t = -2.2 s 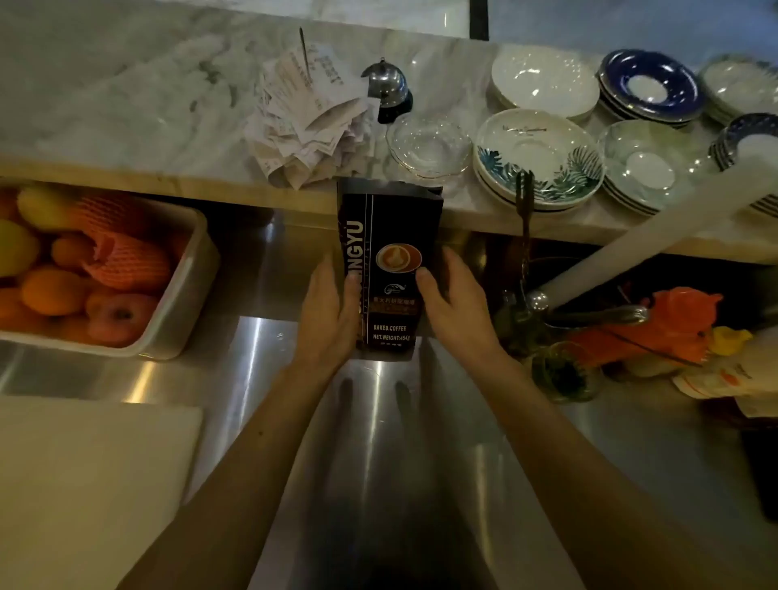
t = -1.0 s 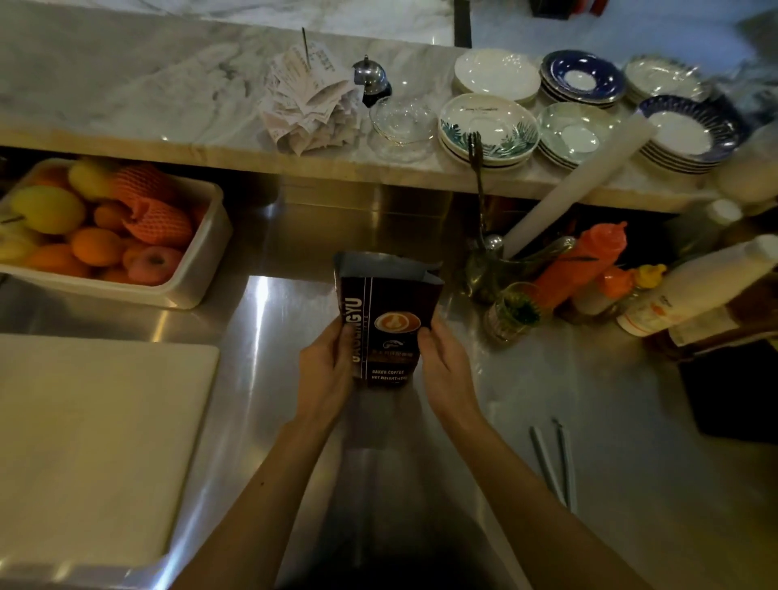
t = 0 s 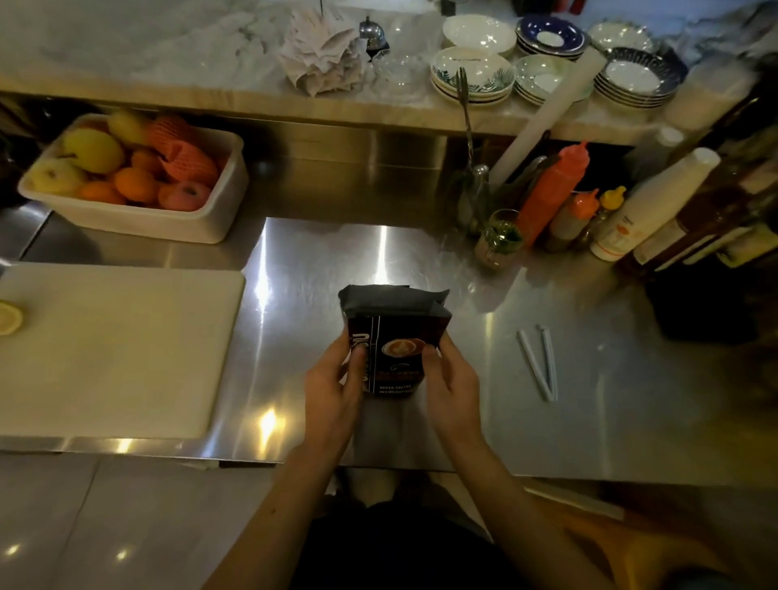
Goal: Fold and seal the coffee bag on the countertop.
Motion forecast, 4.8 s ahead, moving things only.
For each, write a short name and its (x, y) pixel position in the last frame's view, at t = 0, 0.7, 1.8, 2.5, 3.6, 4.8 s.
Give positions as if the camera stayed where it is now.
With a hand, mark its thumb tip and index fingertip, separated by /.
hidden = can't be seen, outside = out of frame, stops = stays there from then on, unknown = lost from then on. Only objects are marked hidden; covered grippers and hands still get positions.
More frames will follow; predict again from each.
black coffee bag: (393, 342) (389, 341) (418, 325) (419, 334) (418, 331) (422, 340)
left hand: (360, 347)/(361, 322) (353, 332)/(356, 305) (381, 289)/(382, 262) (403, 297)/(397, 287) (388, 273)/(397, 298) (383, 287)/(403, 317)
right hand: (428, 347)/(430, 318) (424, 333)/(419, 316) (457, 285)/(461, 261) (454, 291)/(449, 295) (458, 267)/(448, 280) (458, 286)/(442, 309)

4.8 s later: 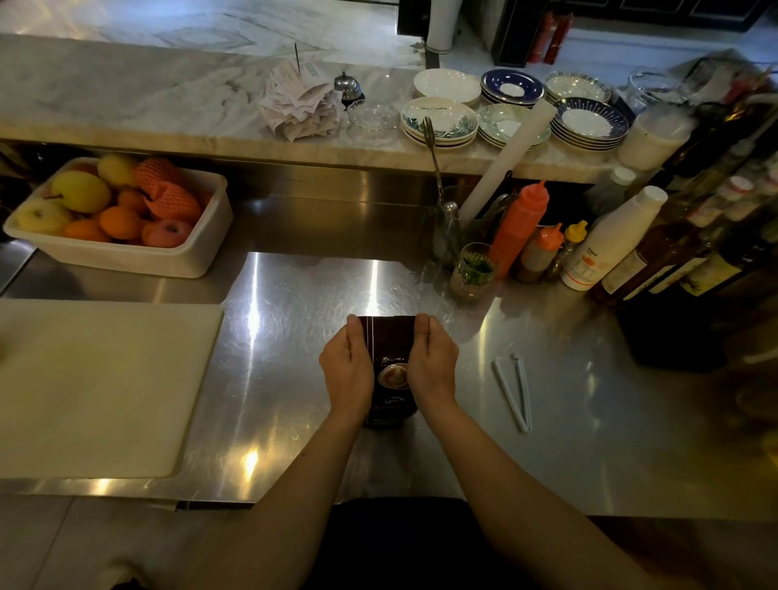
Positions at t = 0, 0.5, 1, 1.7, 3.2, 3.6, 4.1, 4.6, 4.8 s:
black coffee bag: (390, 370) (387, 369) (391, 365) (390, 362) (382, 386) (386, 386) (385, 383) stops
left hand: (351, 318)/(372, 347) (350, 319)/(371, 321) (373, 324)/(385, 328) (366, 349)/(376, 330) (391, 346)/(393, 343) (382, 345)/(384, 345) (367, 350)/(372, 349) (365, 361)/(368, 351) (364, 358)/(365, 348)
right hand: (424, 316)/(410, 339) (418, 317)/(404, 330) (432, 312)/(415, 325) (409, 351)/(405, 330) (396, 340)/(389, 343) (398, 340)/(399, 345) (410, 346)/(410, 349) (424, 344)/(418, 343) (453, 346)/(456, 335)

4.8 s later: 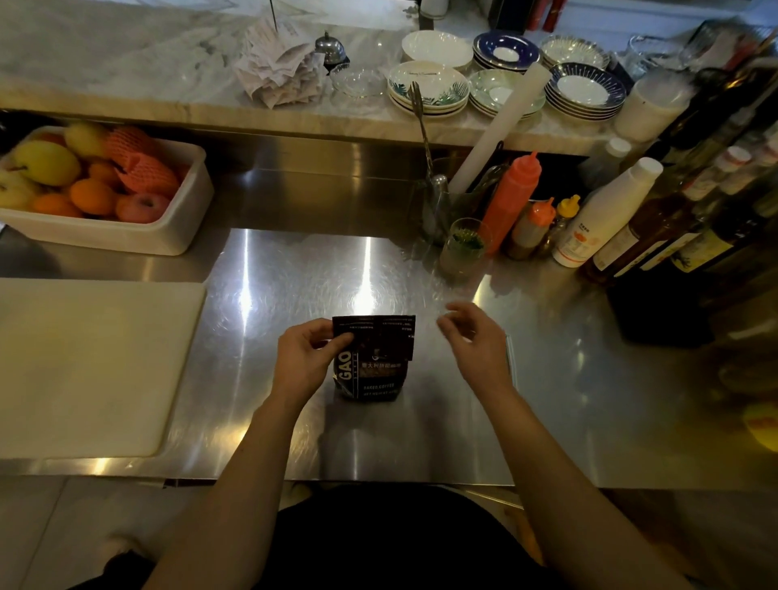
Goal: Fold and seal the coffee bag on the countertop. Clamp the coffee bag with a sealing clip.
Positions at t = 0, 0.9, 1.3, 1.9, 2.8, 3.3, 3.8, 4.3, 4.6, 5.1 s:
black coffee bag: (373, 358) (408, 351) (409, 343) (394, 346) stops
light blue sealing clip: (511, 359) (511, 340) (504, 313) (418, 311) (384, 321) (389, 316) stops
left hand: (349, 337)/(350, 326) (384, 333)/(382, 319) (381, 325)/(381, 311) (372, 325)/(375, 311) (369, 327)/(357, 313) (372, 328)/(360, 314) (366, 317)/(362, 308) (368, 315)/(362, 308) (366, 313)/(362, 307) (365, 313)/(358, 316)
right hand: (439, 323)/(442, 312) (512, 371)/(515, 370) (507, 348)/(511, 340) (440, 331)/(442, 322) (419, 327)/(424, 310) stops

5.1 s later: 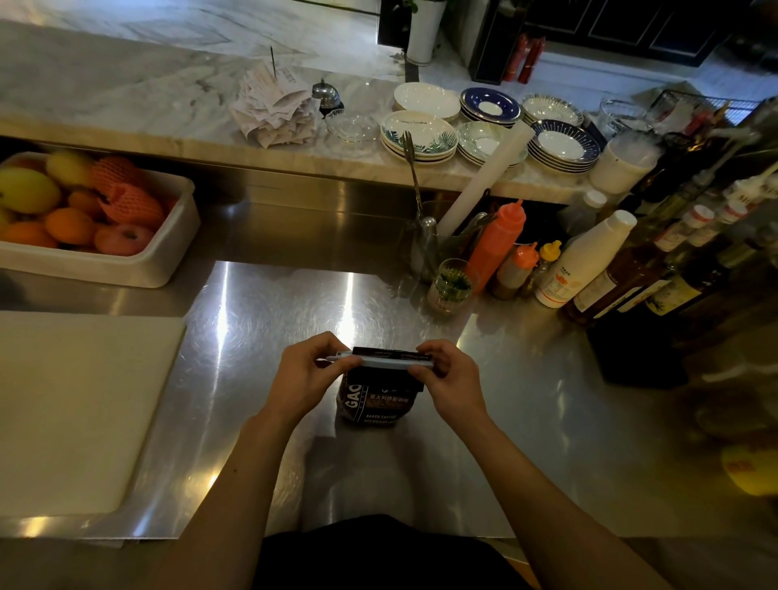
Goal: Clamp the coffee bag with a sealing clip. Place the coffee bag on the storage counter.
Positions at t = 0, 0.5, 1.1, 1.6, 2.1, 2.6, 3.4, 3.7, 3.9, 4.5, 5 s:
black coffee bag: (379, 388) (380, 389) (381, 388) (380, 388) (378, 388) (382, 387) (379, 373) (377, 363) (377, 355) (387, 348) (578, 413)
light blue sealing clip: (382, 361) (381, 362) (381, 361) (381, 360) (380, 362) (381, 364) (376, 340) (374, 328) (372, 314) (387, 308) (599, 370)
left hand: (355, 357)/(348, 359) (354, 359)/(350, 358) (355, 359)/(351, 359) (362, 357)/(362, 355) (360, 359)/(360, 358) (359, 381)/(350, 357) (356, 404)/(323, 350) (366, 391)/(340, 347) (356, 379)/(347, 347) (360, 371)/(356, 333) (540, 431)/(556, 389)
right hand: (412, 366)/(417, 352) (413, 367)/(418, 352) (412, 366)/(417, 350) (411, 365)/(416, 350) (410, 369)/(417, 354) (410, 383)/(414, 364) (398, 398)/(425, 364) (389, 386)/(408, 354) (395, 377)/(400, 350) (409, 372)/(413, 345) (606, 468)/(627, 441)

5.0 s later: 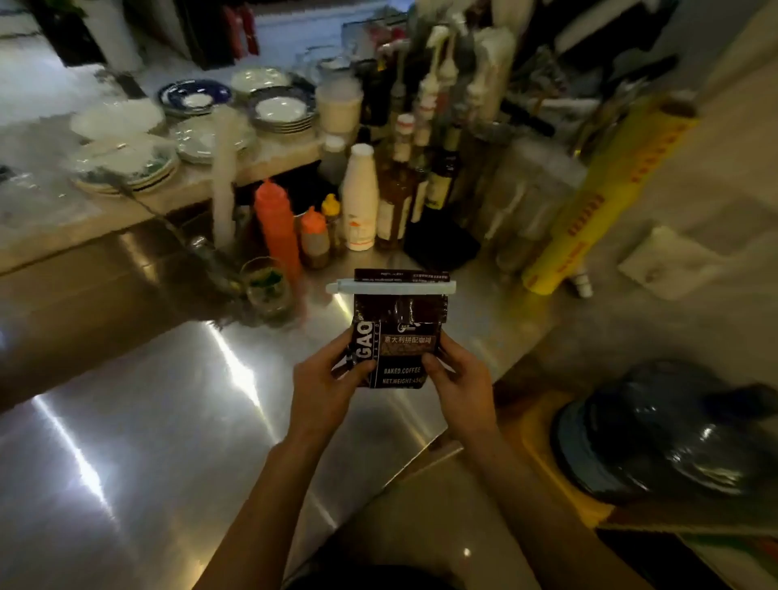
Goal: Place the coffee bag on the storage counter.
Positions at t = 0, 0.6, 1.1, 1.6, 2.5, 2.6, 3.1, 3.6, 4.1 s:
black coffee bag: (397, 330) outside outside hidden hidden hidden hidden hidden hidden
light blue sealing clip: (391, 287) outside outside hidden hidden hidden hidden hidden hidden
left hand: (380, 363)/(371, 323) outside outside unknown
right hand: (436, 355)/(439, 325) outside outside unknown

